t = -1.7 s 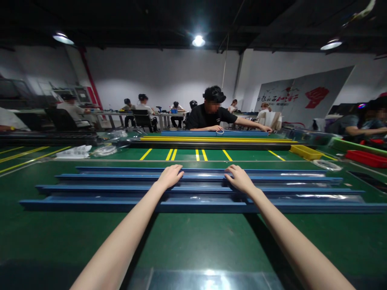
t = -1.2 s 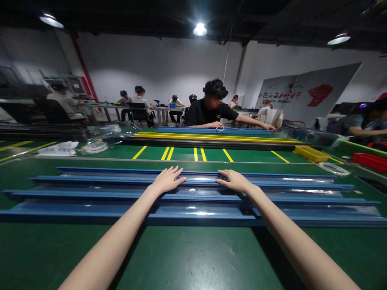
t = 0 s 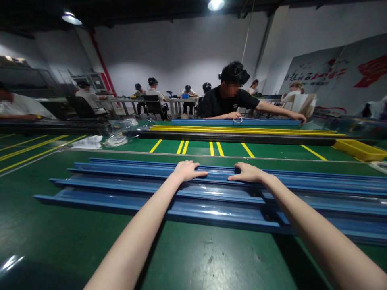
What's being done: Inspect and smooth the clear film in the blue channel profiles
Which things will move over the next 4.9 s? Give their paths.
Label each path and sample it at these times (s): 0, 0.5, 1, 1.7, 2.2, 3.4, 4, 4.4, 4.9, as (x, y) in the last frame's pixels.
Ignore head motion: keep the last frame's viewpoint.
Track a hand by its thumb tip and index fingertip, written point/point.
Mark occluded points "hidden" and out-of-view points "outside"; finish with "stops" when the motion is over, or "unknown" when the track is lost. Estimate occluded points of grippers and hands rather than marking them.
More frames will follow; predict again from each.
long blue channel profile: (214, 174) (215, 168) (205, 234) (211, 248) (210, 247) (203, 244) (198, 242) (197, 245) (175, 269)
left hand: (207, 174)/(199, 166) (203, 172)/(193, 153) (182, 242)/(173, 205) (179, 250)/(168, 214) (179, 245)/(170, 212) (177, 241)/(171, 210) (177, 241)/(171, 210) (175, 238)/(172, 216) (207, 257)/(206, 234)
right hand: (228, 179)/(232, 170) (234, 178)/(238, 157) (228, 256)/(236, 216) (222, 273)/(233, 230) (226, 265)/(235, 227) (248, 241)/(247, 227) (265, 232)/(268, 229) (272, 226)/(271, 232) (225, 248)/(228, 246)

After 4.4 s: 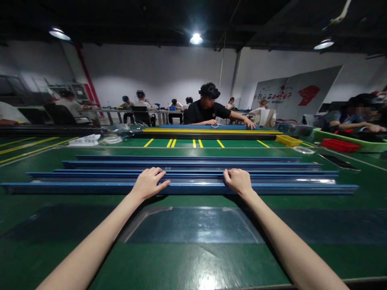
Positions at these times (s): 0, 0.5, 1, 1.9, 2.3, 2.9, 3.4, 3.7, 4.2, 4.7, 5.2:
long blue channel profile: (183, 183) (171, 190) (164, 189) (146, 186) (143, 190) (142, 189) stops
left hand: (169, 180)/(167, 174) (189, 185)/(189, 179) (178, 181)/(176, 180) (151, 173)/(148, 177) (184, 186)/(184, 178) (179, 181)/(178, 180) stops
right hand: (226, 170)/(228, 178) (199, 179)/(202, 185) (203, 181)/(207, 185) (223, 171)/(225, 178) (211, 174)/(213, 181) stops

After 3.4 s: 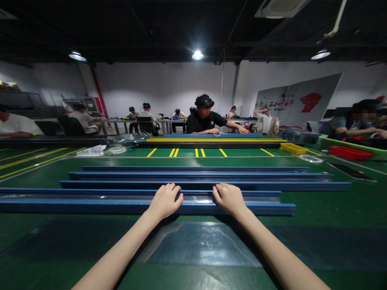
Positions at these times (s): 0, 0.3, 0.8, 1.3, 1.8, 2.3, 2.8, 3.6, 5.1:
clear plastic film strip: (195, 243) (195, 243) (195, 243) (195, 243) (195, 243) (195, 243) (195, 243) (195, 243) (204, 238)
left hand: (181, 194)/(180, 191) (182, 193)/(181, 191) (182, 194)/(181, 191) (182, 194)/(181, 191) (181, 194)/(181, 190) (182, 194)/(181, 190) (181, 195)/(182, 190) (197, 222)/(190, 226) (199, 225)/(192, 222)
right hand: (214, 187)/(218, 195) (215, 187)/(218, 194) (215, 187)/(218, 194) (215, 187)/(218, 194) (214, 188)/(218, 194) (220, 188)/(223, 194) (233, 186)/(236, 195) (204, 222)/(208, 221) (221, 231)/(222, 225)

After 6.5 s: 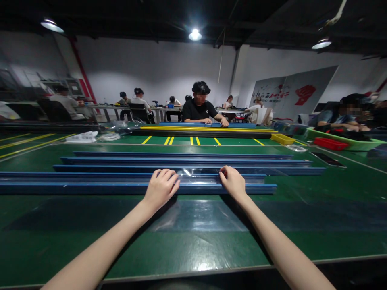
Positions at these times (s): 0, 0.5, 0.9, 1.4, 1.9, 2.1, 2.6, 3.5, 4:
clear plastic film strip: (151, 178) (146, 180) (146, 180) (145, 180) (143, 180) (144, 180) (143, 180) (142, 177) (147, 177)
left hand: (179, 181)/(179, 179) (186, 189)/(186, 177) (177, 179)/(172, 179) (182, 185)/(183, 175) (177, 181)/(177, 176) (176, 180)/(177, 175) (182, 184)/(184, 176) stops
right hand: (221, 172)/(221, 173) (221, 173)/(221, 173) (219, 175)/(221, 177) (204, 184)/(204, 176) (217, 175)/(220, 177) (215, 176)/(217, 178) (204, 186)/(202, 176) (207, 185)/(210, 170) (207, 186)/(208, 171)

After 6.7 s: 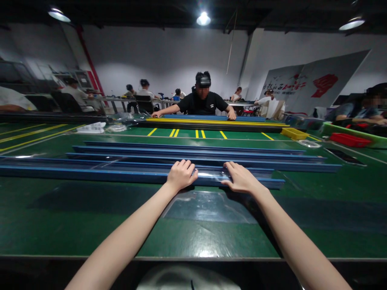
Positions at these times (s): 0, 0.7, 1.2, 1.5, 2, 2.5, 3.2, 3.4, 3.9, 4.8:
long blue channel profile: (140, 172) (141, 169) (143, 169) (145, 169) (143, 168) (142, 169) (146, 169) (147, 169) (148, 170) (150, 170)
clear plastic film strip: (148, 169) (148, 166) (150, 165) (152, 166) (150, 165) (149, 166) (152, 167) stops
left hand: (197, 171)/(193, 169) (195, 167)/(191, 167) (194, 168)/(192, 167) (185, 168)/(185, 163) (165, 161)/(160, 160) (140, 158)/(134, 158) (194, 172)/(195, 165) (193, 173)/(194, 165) (182, 169)/(180, 166) (191, 172)/(186, 166)
right hand: (223, 181)/(223, 169) (221, 181)/(223, 169) (221, 181)/(222, 168) (221, 182)/(219, 167) (221, 181)/(219, 168) (221, 181)/(218, 167) (214, 188)/(206, 172) (212, 186)/(207, 171) (218, 176)/(219, 173) (282, 165)/(271, 169)

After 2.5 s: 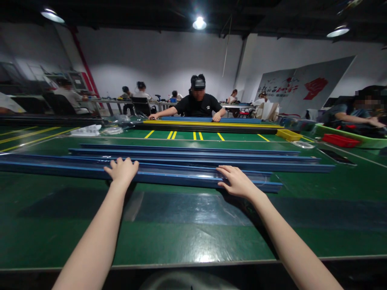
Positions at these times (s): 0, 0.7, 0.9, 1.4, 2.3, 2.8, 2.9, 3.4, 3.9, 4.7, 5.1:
long blue channel profile: (140, 172) (144, 173) (145, 173) (146, 173) (148, 173) (150, 174) (151, 174) (148, 174) (144, 173) stops
clear plastic film strip: (146, 169) (150, 170) (151, 170) (152, 171) (153, 170) (155, 170) (156, 171) (152, 170) (148, 170) stops
left hand: (137, 161)/(131, 161) (192, 174)/(193, 167) (191, 175)/(193, 168) (181, 171)/(178, 169) (189, 175)/(184, 168) (189, 175)/(185, 168) (188, 175)/(184, 168) (182, 171)/(181, 165) (196, 179)/(196, 171) (196, 181)/(195, 176) (194, 179)/(196, 175)
right hand: (220, 183)/(216, 169) (212, 190)/(204, 174) (210, 188)/(205, 173) (216, 178)/(217, 175) (278, 166)/(268, 170) (278, 163)/(268, 168) (275, 163)/(266, 168) (259, 162)/(254, 166) (250, 163)/(244, 166) (250, 171)/(253, 176) (247, 175)/(252, 179)

